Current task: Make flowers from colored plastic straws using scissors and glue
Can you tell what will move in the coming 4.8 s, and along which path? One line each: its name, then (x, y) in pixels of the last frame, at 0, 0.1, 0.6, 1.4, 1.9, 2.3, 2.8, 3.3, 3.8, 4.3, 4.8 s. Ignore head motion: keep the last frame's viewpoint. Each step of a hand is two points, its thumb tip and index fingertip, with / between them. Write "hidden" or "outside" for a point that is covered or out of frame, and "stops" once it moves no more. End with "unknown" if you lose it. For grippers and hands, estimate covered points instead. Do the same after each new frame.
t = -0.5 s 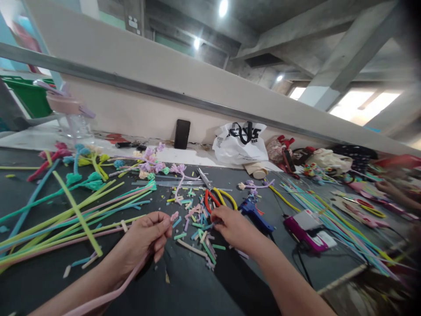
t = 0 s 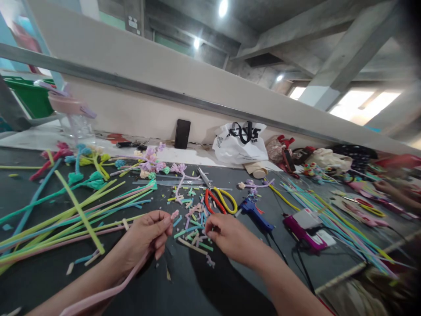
long pink straw stem: (134, 272) (133, 273) (132, 274) (144, 275) (146, 276) (146, 276) (146, 277) (146, 277) (146, 277) (145, 272) (145, 273)
left hand: (174, 216)/(170, 231) (172, 216)/(170, 230) (173, 217)/(170, 231) (178, 224)/(174, 231) (177, 229)/(177, 234) (176, 231)/(177, 234) (176, 232)/(178, 235) (178, 230)/(177, 235) (178, 230)/(177, 236) (178, 223)/(174, 229) (180, 223)/(176, 230)
right hand: (212, 235)/(208, 238) (214, 229)/(209, 230) (202, 221)/(195, 214) (191, 221)/(191, 228) (194, 221)/(191, 229) (198, 223)/(191, 231) (198, 224)/(190, 230) (203, 224)/(194, 231) (200, 224)/(193, 230) (197, 215)/(189, 216) (188, 219)/(185, 222)

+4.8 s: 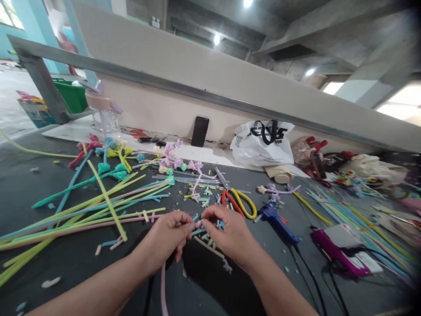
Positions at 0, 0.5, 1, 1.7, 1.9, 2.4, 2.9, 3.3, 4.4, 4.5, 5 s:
long pink straw stem: (164, 269) (164, 270) (163, 270) (159, 269) (158, 270) (158, 270) (159, 269) (162, 263) (163, 258) stops
left hand: (198, 222)/(194, 229) (197, 225)/(193, 229) (196, 223)/(193, 228) (194, 220)/(193, 230) (194, 221)/(193, 231) (194, 221)/(191, 230) (196, 223)/(193, 229) (200, 223)/(193, 226) (193, 217)/(186, 226) (193, 215)/(187, 225) (193, 218)/(187, 221)
right hand: (206, 220)/(204, 222) (206, 222)/(201, 227) (211, 219)/(202, 221) (207, 224)/(198, 222) (209, 225)/(197, 224) (213, 227)/(196, 217) (210, 223)/(203, 222) (209, 215)/(207, 217) (235, 201)/(228, 196) (239, 200)/(234, 193) (280, 229)/(280, 220)

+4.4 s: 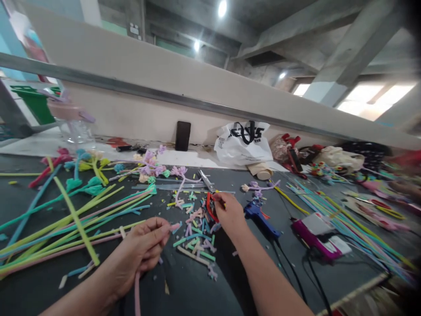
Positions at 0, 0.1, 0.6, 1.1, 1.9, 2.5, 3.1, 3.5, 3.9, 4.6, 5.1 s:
long pink straw stem: (137, 276) (135, 277) (135, 278) (134, 274) (137, 273) (138, 273) (138, 273) (137, 274) (137, 274) (140, 271) (141, 268)
blue hot glue gun: (259, 217) (259, 217) (257, 212) (274, 208) (212, 257) (212, 256) (209, 261) (211, 256) (257, 209) (256, 214) (256, 214)
right hand: (217, 202)/(211, 198) (222, 201)/(217, 194) (263, 224)/(263, 215) (252, 216)/(245, 214) (197, 261)/(200, 264) (198, 261)/(201, 270) (197, 264)/(199, 271) (196, 261)/(198, 266) (247, 222)/(251, 219) (195, 223)/(194, 222) (198, 220)/(195, 220)

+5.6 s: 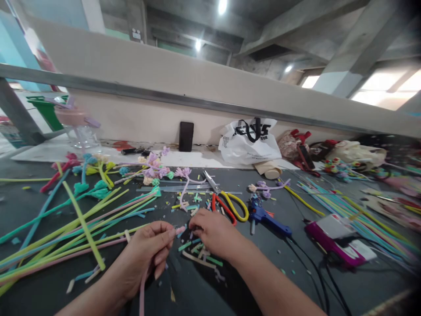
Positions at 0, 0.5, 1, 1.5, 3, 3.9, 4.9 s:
long pink straw stem: (144, 276) (143, 278) (144, 280) (144, 283) (144, 287) (135, 283) (148, 282)
left hand: (178, 227)/(172, 242) (177, 228)/(172, 240) (181, 230)/(174, 243) (182, 233)/(176, 244) (184, 237)/(178, 245) (175, 227)/(171, 240) (171, 230)/(172, 242)
right hand: (198, 229)/(192, 231) (197, 225)/(191, 225) (193, 232)/(191, 236) (190, 233)/(191, 237) (189, 237)/(186, 243) (194, 222)/(187, 217) (209, 202)/(207, 205)

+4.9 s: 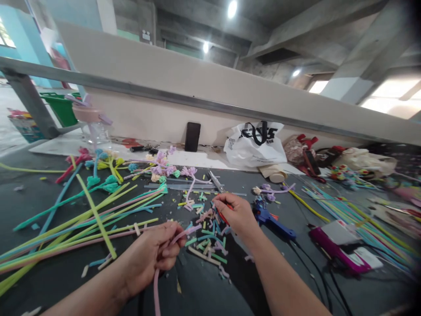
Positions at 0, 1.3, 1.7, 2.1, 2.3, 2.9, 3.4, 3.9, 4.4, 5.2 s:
long pink straw stem: (157, 272) (170, 279) (159, 291) (159, 267) (154, 257) (136, 295) (143, 276) (147, 282) stops
left hand: (179, 225)/(180, 236) (189, 245)/(187, 260) (190, 246)/(183, 261) (179, 219)/(174, 236) (176, 215)/(171, 226) (162, 210)/(155, 219) (172, 218)/(168, 230) (182, 228)/(174, 240) (181, 232)/(175, 248) (183, 234)/(176, 250)
right hand: (215, 200)/(213, 203) (216, 201)/(213, 203) (219, 199)/(216, 200) (199, 228)/(196, 230) (165, 287)/(168, 283) (144, 275)/(138, 290) (211, 285)/(204, 283) (246, 252)/(243, 254) (229, 249)/(222, 249) (228, 224)/(222, 224)

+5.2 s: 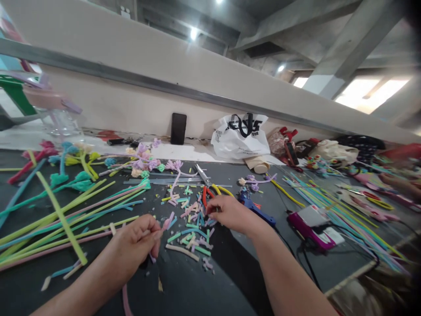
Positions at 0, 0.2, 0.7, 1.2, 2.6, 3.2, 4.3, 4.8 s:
long pink straw stem: (125, 288) (125, 288) (127, 286) (124, 291) (121, 284) (125, 280) (121, 277) (123, 276)
left hand: (164, 230)/(157, 247) (165, 230)/(157, 248) (165, 229)/(157, 246) (166, 231)/(160, 247) (168, 223)/(157, 240) (169, 225)/(158, 240) (167, 221)/(161, 233) (168, 225)/(160, 236)
right hand: (213, 215)/(207, 216) (213, 219)/(208, 221) (219, 228)/(213, 230) (213, 221)/(213, 223) (208, 193)/(201, 193) (203, 185)/(199, 184) (186, 203)/(183, 210) (288, 134)/(291, 132)

